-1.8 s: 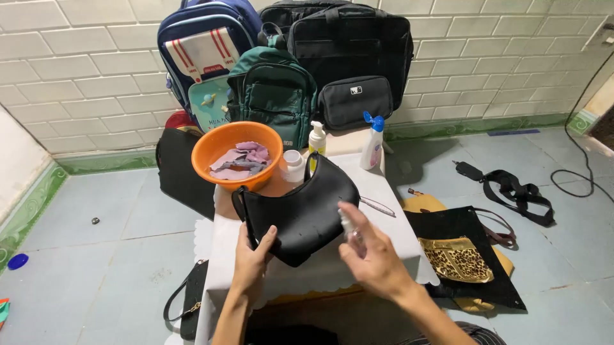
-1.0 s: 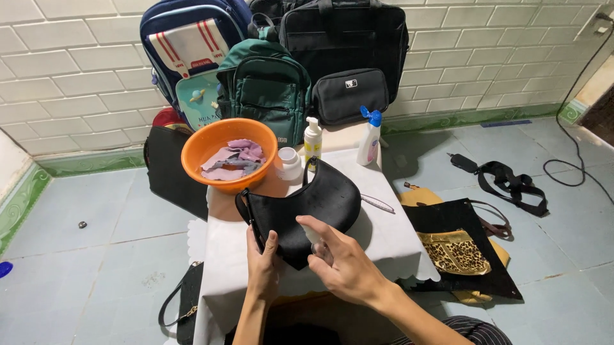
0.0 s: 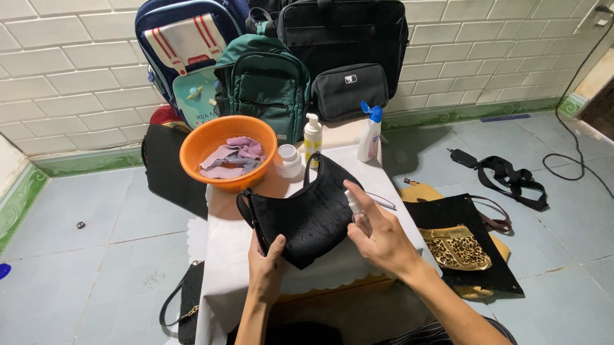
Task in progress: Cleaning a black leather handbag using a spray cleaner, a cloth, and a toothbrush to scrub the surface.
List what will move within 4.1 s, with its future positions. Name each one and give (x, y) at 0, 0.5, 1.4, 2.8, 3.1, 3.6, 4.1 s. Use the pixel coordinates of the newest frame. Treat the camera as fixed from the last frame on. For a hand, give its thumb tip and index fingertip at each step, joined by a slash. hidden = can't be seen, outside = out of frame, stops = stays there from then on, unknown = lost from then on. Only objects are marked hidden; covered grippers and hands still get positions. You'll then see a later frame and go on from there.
small clear spray bottle: (360, 215) (372, 207) (377, 214) (344, 239) (387, 217) (397, 216) (394, 200)
left hand: (283, 238)/(280, 221) (285, 241)/(280, 220) (281, 239)/(280, 221) (282, 225)/(274, 213) (281, 222)/(279, 219) (275, 210)/(277, 219) (258, 220)/(268, 237)
right hand: (352, 227)/(348, 181) (365, 216)/(359, 173) (369, 223)/(363, 190) (339, 251)/(328, 215) (366, 216)/(380, 198) (378, 228)/(395, 203) (374, 216)/(389, 199)

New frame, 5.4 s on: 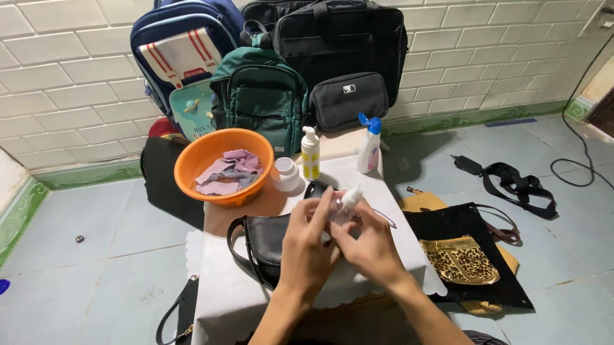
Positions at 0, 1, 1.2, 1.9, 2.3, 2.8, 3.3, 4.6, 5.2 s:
black leather handbag: (280, 240) (302, 242) (304, 242) (317, 255) stops
small clear spray bottle: (342, 211) (347, 168) stops
pink and gray cloth: hidden hidden hidden hidden (225, 165) (235, 162) (236, 153) (234, 150) (232, 171)
left hand: (345, 227)/(331, 188) (252, 251)/(246, 248) (261, 257)/(252, 256) (217, 180)/(218, 174) (218, 151)/(223, 152) (228, 160)/(236, 160) (217, 156)/(221, 154) (231, 156)/(235, 144) (228, 160)/(234, 168)
right hand: (330, 227)/(330, 197) (366, 220)/(368, 209) (371, 207)/(369, 201) (350, 212)/(340, 214) (289, 170)/(286, 159) (247, 164)/(240, 165) (251, 148)/(243, 148) (238, 141)/(233, 132) (229, 163)/(232, 159)

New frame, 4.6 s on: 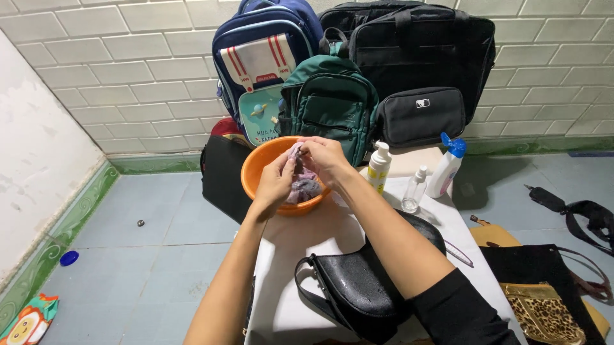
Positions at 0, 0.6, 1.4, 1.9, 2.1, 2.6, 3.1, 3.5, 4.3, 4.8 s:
pink and gray cloth: (296, 156) (290, 177) (289, 169) (289, 165) (289, 163) (340, 175) (405, 238) (406, 232) (413, 253) (399, 272)
left hand: (294, 162)/(299, 150) (289, 166)/(292, 174) (287, 144)/(278, 148) (279, 146)/(295, 152) (302, 158)/(294, 155) (342, 167)/(341, 161) (405, 242)/(383, 229) (399, 245)/(390, 228) (360, 249)/(349, 227) (377, 336)/(327, 265)
right hand: (301, 147)/(296, 137) (288, 168)/(290, 164) (284, 157)/(288, 164) (281, 139)/(275, 160) (316, 138)/(308, 127) (420, 207)/(406, 194) (409, 218)/(400, 228) (406, 225)/(402, 207) (405, 298)/(392, 264) (386, 282)/(389, 259)

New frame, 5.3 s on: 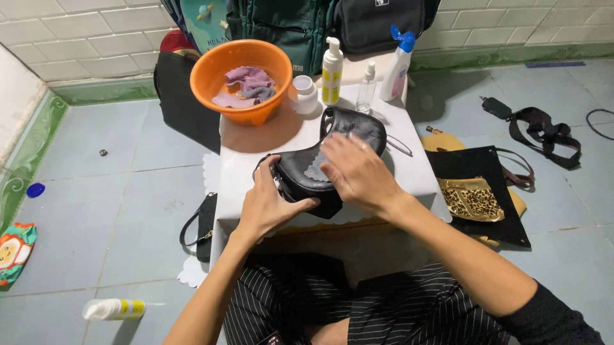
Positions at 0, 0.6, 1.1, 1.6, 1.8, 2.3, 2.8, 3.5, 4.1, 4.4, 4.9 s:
black leather handbag: (321, 165) (331, 163) (339, 163) (337, 162) (347, 157) (338, 162) (338, 158) (337, 160) (340, 164) (333, 171) (335, 171)
pink and gray cloth: (324, 163) (318, 159) (310, 161) (349, 151) (306, 165) (348, 143) (323, 167) (374, 136) (306, 158) (364, 149) (378, 130)
left hand: (315, 201)/(279, 155) (312, 201)/(281, 158) (301, 203)/(278, 155) (315, 201)/(279, 150) (313, 199)/(280, 152) (319, 203)/(278, 151) (319, 205)/(276, 149) (316, 206)/(278, 152) (295, 201)/(278, 155) (313, 206)/(280, 156) (313, 208)/(279, 156)
right hand: (323, 167)/(317, 145) (311, 169)/(308, 164) (291, 205)/(291, 169) (344, 218)/(327, 159) (302, 234)/(291, 171) (345, 211)/(348, 150) (332, 187)/(322, 170) (335, 159)/(360, 146) (279, 197)/(282, 165) (345, 170)/(347, 156) (351, 156)/(365, 132)

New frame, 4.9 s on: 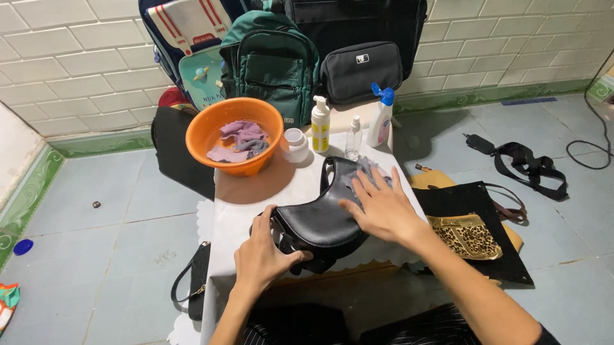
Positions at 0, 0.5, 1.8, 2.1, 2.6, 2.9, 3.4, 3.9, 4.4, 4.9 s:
black leather handbag: (329, 216) (340, 212) (339, 209) (338, 210) (342, 205) (341, 208) (342, 207) (338, 205) (348, 199) (334, 212)
pink and gray cloth: (368, 176) (300, 208) (294, 215) (327, 236) (342, 280) (333, 311) outside (385, 172) (315, 214) (369, 184)
left hand: (308, 257)/(273, 204) (287, 243)/(275, 205) (290, 256)/(276, 207) (303, 259)/(277, 207) (311, 255)/(278, 203) (306, 257)/(279, 205) (307, 257)/(279, 205) (310, 246)/(280, 200) (300, 245)/(281, 202) (314, 249)/(279, 206)
right hand: (344, 204)/(356, 178) (257, 246)/(278, 208) (276, 275)/(277, 223) (372, 253)/(325, 236) (363, 276)/(345, 245) outside/(299, 343) outside/(322, 327) (382, 197)/(371, 177) (288, 253)/(293, 221) (341, 206)/(355, 188)

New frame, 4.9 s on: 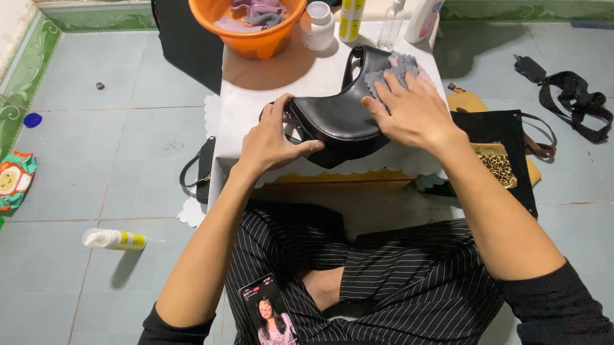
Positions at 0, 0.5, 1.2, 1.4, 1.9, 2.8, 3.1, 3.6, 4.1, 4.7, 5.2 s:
black leather handbag: (349, 110) (363, 97) (350, 115) (354, 110) (356, 121) stops
pink and gray cloth: (397, 77) (321, 100) (388, 69) (359, 101) (333, 111) (328, 95) (333, 100) (337, 102) (334, 98) (338, 99) (341, 101)
left hand: (322, 144)/(290, 95) (297, 143)/(288, 89) (319, 147)/(292, 96) (316, 147)/(291, 95) (311, 140)/(289, 96) (320, 99)/(293, 51) (323, 108)/(323, 77) (322, 98)/(320, 84) (319, 72)/(314, 86) (318, 76)/(318, 78) (314, 100)/(325, 88)
right hand: (360, 96)/(378, 84) (279, 140)/(298, 103) (350, 84)/(372, 69) (315, 128)/(335, 114) (359, 83)/(342, 81) (331, 111)/(337, 71) (340, 114)/(339, 80) (346, 117)/(346, 86) (348, 98)/(350, 89) (351, 87)/(353, 82) (366, 82)/(365, 73)

